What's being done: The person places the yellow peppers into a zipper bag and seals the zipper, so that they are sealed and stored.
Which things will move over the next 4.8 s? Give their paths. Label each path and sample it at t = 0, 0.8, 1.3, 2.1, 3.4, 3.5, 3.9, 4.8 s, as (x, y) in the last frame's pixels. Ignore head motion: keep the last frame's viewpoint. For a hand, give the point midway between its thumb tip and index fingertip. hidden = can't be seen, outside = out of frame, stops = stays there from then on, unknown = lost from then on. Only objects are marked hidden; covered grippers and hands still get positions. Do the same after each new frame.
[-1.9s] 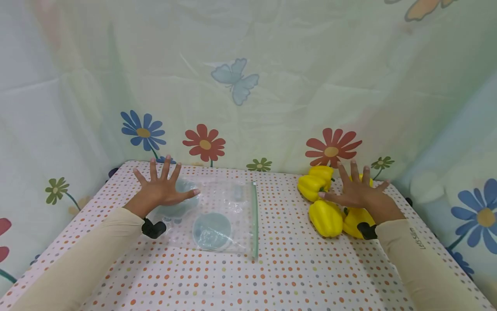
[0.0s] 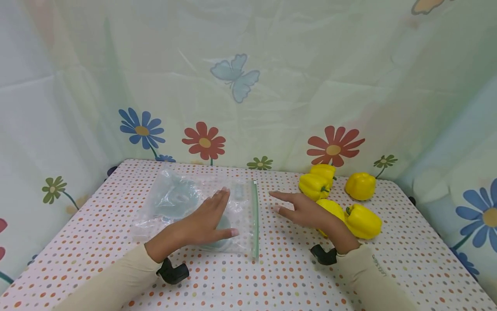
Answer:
clear zipper bag: (197, 210) (198, 212) (196, 213) (196, 211) (203, 196) (203, 195) (199, 191) (195, 188)
left hand: (243, 211) (249, 243) (256, 229) (253, 241) (241, 214) (240, 213) (235, 202) (230, 196)
right hand: (283, 201) (270, 219) (263, 224) (263, 217) (266, 210) (270, 207) (294, 199) (342, 202)

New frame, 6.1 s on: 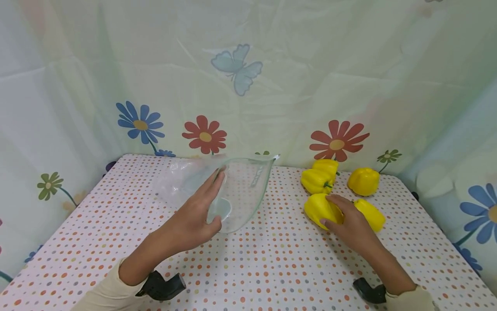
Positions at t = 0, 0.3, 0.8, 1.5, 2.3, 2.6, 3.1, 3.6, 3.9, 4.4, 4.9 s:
clear zipper bag: (221, 190) (224, 190) (225, 191) (229, 194) (230, 195) (231, 195) (227, 195) stops
yellow bell pepper: (321, 211) (319, 212) (311, 203) (324, 182) (304, 185) (288, 187) (264, 197) (261, 198) stops
right hand: (336, 208) (334, 208) (327, 202) (343, 184) (326, 189) (309, 191) (281, 199) (277, 199) (274, 201) (272, 197) (270, 198)

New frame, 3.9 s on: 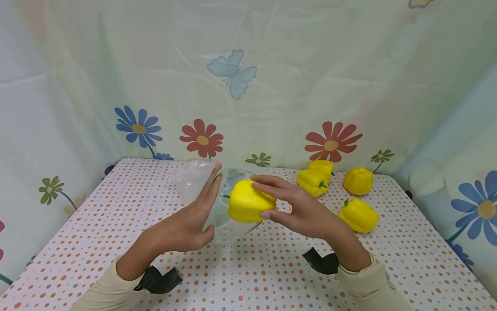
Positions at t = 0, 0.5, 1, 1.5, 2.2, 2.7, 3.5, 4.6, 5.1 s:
yellow bell pepper: (251, 201) (251, 200) (252, 200) (248, 208) (243, 195) (244, 196) (234, 191) (225, 192) (224, 190)
left hand: (228, 200) (230, 201) (229, 201) (232, 202) (233, 202) (230, 199) (227, 198) (220, 195) (218, 196)
right hand: (269, 201) (267, 198) (265, 199) (262, 202) (258, 191) (259, 190) (258, 190) (270, 184) (284, 177)

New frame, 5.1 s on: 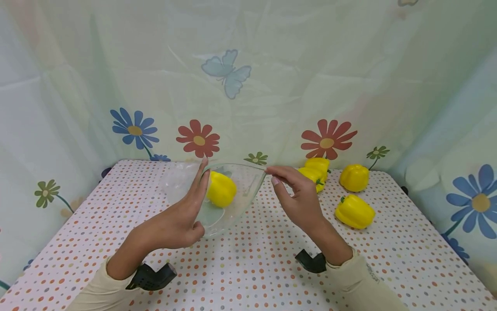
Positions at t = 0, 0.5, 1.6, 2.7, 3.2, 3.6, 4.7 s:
yellow bell pepper: (356, 212) (356, 212) (356, 212) (354, 211) (353, 210) (348, 208) (324, 200)
right hand: (281, 176) (296, 181) (351, 194) (370, 201) (368, 206) (366, 204) (343, 195)

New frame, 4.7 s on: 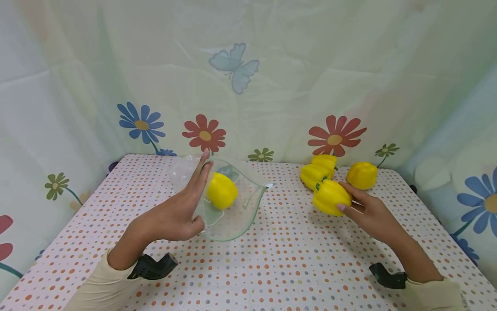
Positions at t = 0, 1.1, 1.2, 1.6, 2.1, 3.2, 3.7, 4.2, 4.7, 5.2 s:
yellow bell pepper: (332, 198) (305, 195) (303, 193) (298, 189) (292, 189) (253, 205) (245, 204) (246, 205) (242, 209) (234, 206)
left hand: (217, 190) (218, 190) (219, 191) (218, 190) (221, 193) stops
right hand: (350, 194) (326, 191) (325, 190) (321, 187) (317, 187) (274, 200) (263, 199) (262, 202) (256, 202) (249, 200)

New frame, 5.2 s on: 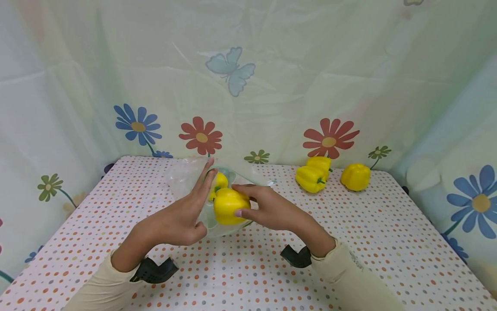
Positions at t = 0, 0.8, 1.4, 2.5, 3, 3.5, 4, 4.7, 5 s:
yellow bell pepper: (231, 206) (228, 211) (226, 210) (218, 201) stops
right hand: (245, 200) (242, 205) (242, 204) (251, 191) (272, 182) (289, 172) (315, 162) (325, 169) (330, 168)

